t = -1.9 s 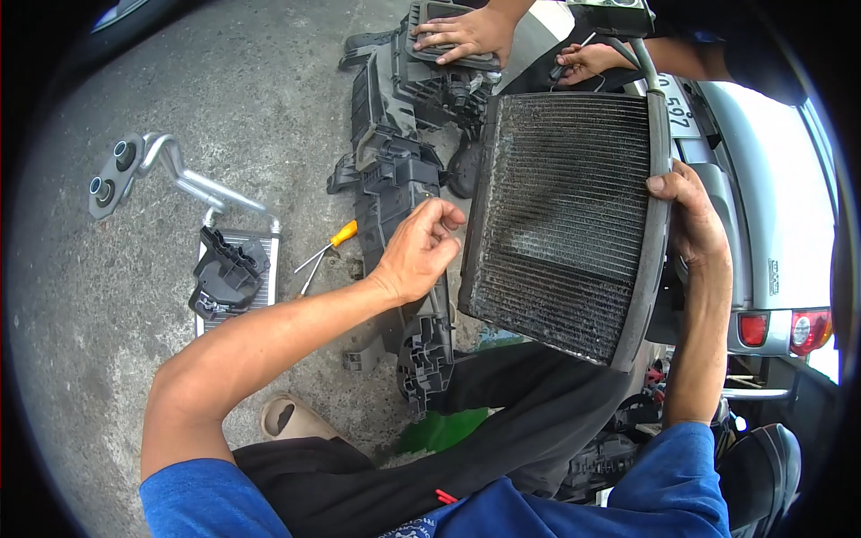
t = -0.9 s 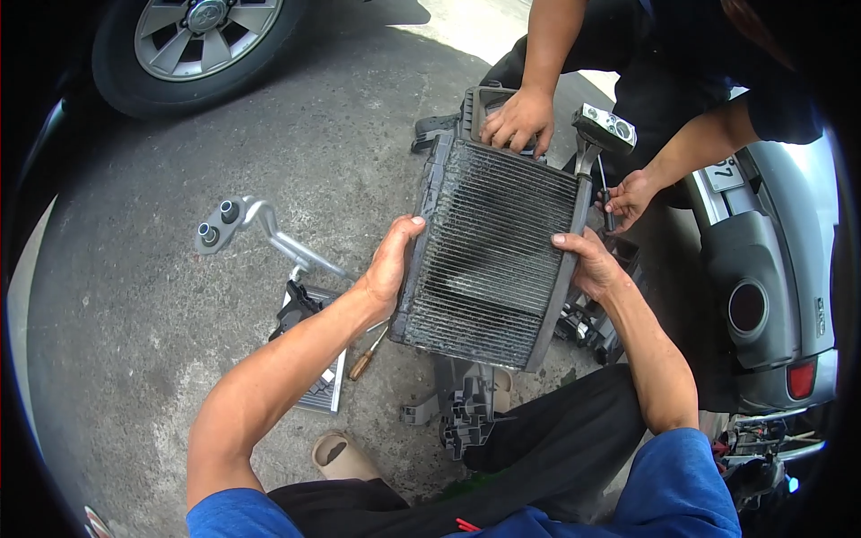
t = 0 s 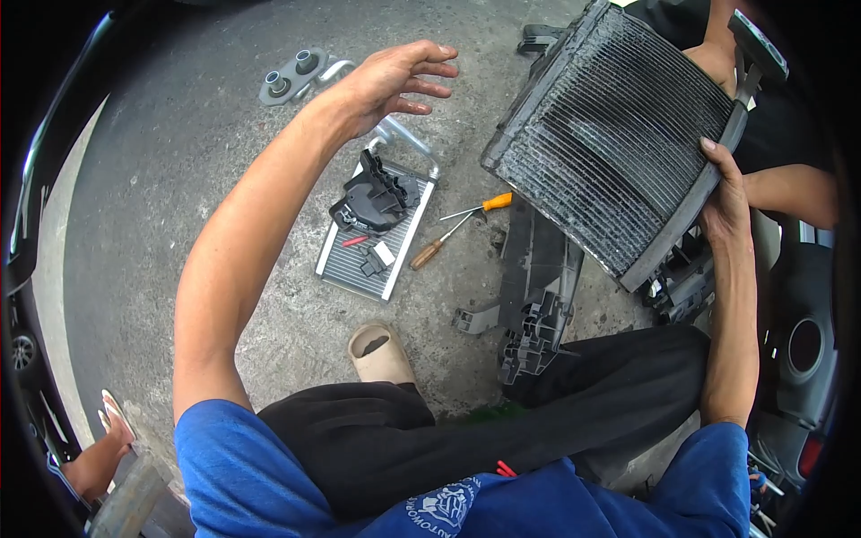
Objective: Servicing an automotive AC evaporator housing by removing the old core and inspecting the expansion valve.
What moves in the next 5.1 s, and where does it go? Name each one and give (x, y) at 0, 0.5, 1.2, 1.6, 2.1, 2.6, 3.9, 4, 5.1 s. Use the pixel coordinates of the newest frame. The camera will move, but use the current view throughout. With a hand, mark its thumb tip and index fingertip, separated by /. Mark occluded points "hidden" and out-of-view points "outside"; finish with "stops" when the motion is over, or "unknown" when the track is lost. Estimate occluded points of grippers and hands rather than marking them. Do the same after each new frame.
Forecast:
dirty finned AC evaporator core: (619, 141) (597, 162) (628, 393) (612, 421) (746, 457) (75, 462) outside outside (399, 346)
left hand: (449, 53)/(452, 57) (366, 256)/(374, 240) (461, 29)/(471, 19) unknown
right hand: (702, 139)/(684, 132) (685, 153)/(668, 148) (709, 412)/(694, 364) (717, 422)/(697, 376) (810, 423)/(771, 349) unknown

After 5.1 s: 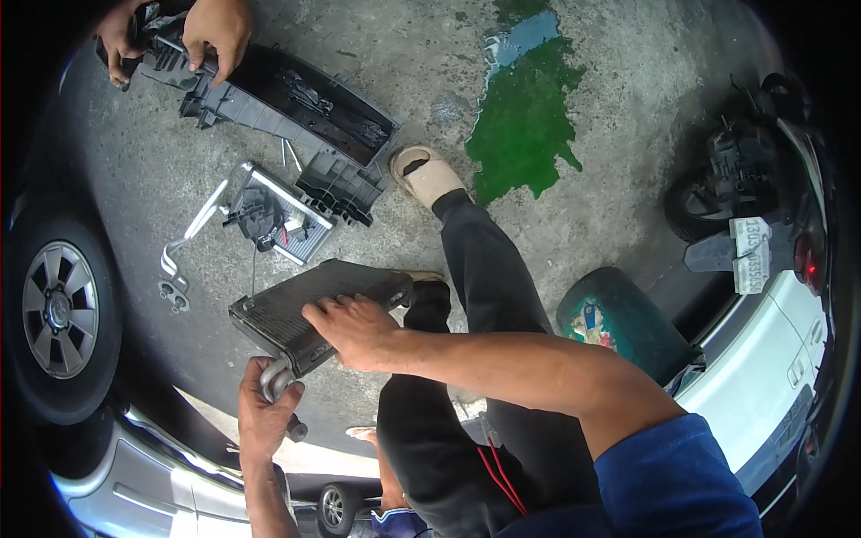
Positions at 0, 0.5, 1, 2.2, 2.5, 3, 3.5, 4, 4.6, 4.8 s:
dirty finned AC evaporator core: (312, 312) (325, 288) (329, 297) (327, 288) stops
small metal screws: hidden hidden hidden (347, 55) (369, 56) (376, 53) (377, 52) (379, 53) hidden hidden
left hand: (298, 386)/(284, 373) (331, 373)/(309, 364) (335, 378)/(319, 361) (311, 359)/(295, 349) (307, 359)/(288, 348) (305, 359)/(283, 348) (304, 361)/(284, 352) (304, 360)/(284, 356) (302, 361)/(287, 354) (307, 356)/(286, 356)
right hand: (342, 347)/(317, 311) (364, 93)/(356, 89) (320, 103)/(320, 100) (351, 48)/(342, 54) (375, 52)/(360, 53) (384, 51)/(368, 46) (388, 50)/(375, 48) (386, 53)/(377, 48) (333, 70)/(331, 67) (327, 86)/(323, 80)

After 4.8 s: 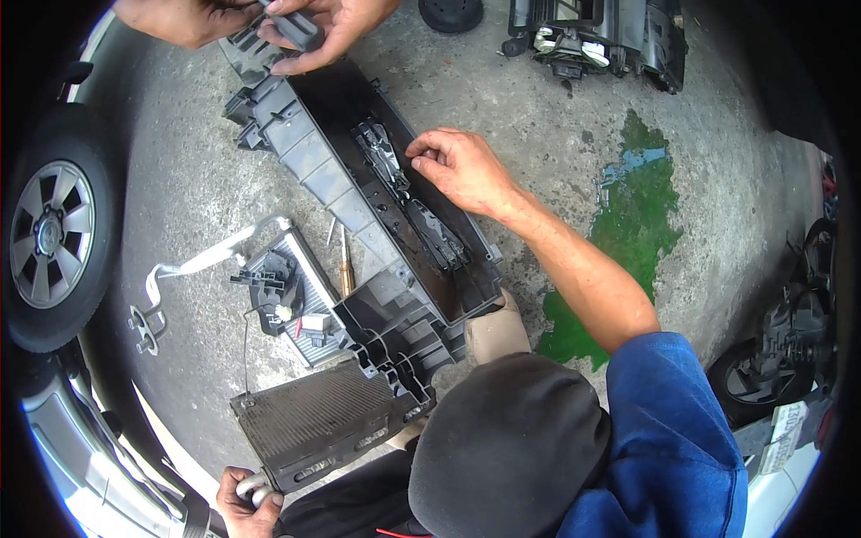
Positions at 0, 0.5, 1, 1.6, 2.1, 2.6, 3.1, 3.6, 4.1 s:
dirty finned AC evaporator core: (327, 424) (330, 421) (307, 427) (320, 421) (318, 423) (318, 424) (316, 424) (318, 423) (322, 420)
left hand: (279, 491)/(252, 476) (268, 485)/(248, 470) (272, 493)/(250, 479) (253, 480)/(234, 468) (248, 477)/(233, 471) (252, 480)/(239, 476) (244, 474)/(231, 473) (251, 481)/(231, 472) (252, 481)/(233, 471)
right hand: (420, 165)/(417, 155) (433, 150)/(427, 141) (456, 156)/(451, 144) (431, 169)/(419, 159) (392, 184)/(390, 176) (386, 174)/(386, 164) (430, 139)/(424, 133) (383, 180)/(386, 174) (415, 164)/(420, 160)

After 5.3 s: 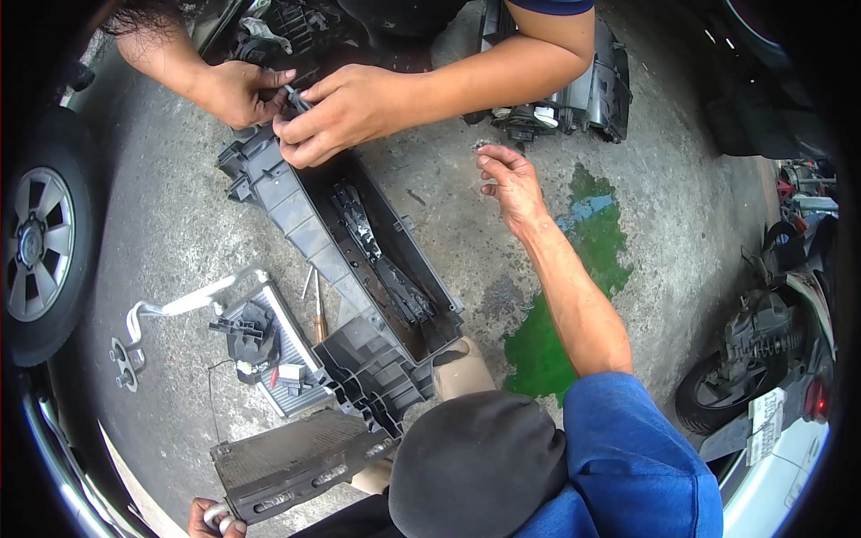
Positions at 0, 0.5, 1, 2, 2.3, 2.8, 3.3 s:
dirty finned AC evaporator core: hidden (299, 464) (293, 459) outside outside outside outside
right hand: (478, 159)/(475, 153) (513, 159)/(514, 156) (521, 216)/(527, 199) (637, 452)/(640, 421) outside outside outside

